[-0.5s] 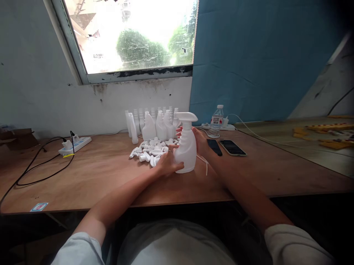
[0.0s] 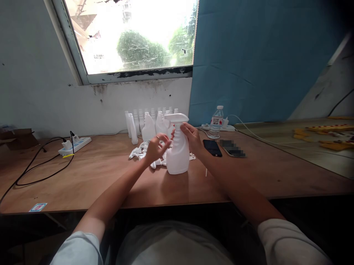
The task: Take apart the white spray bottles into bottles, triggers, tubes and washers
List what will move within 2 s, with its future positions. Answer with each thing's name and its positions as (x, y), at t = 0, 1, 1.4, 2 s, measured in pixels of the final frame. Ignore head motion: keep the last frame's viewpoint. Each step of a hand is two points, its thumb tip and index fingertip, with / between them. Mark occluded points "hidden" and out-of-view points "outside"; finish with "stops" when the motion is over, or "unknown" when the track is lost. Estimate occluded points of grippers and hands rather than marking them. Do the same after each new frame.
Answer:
white spray bottle with trigger head: (178, 150) (166, 153) stops
left hand: (171, 142)/(168, 140) (171, 120)/(164, 124) stops
right hand: (181, 126)/(177, 128) (162, 131)/(166, 123) (162, 130)/(164, 124) (167, 130)/(166, 132)

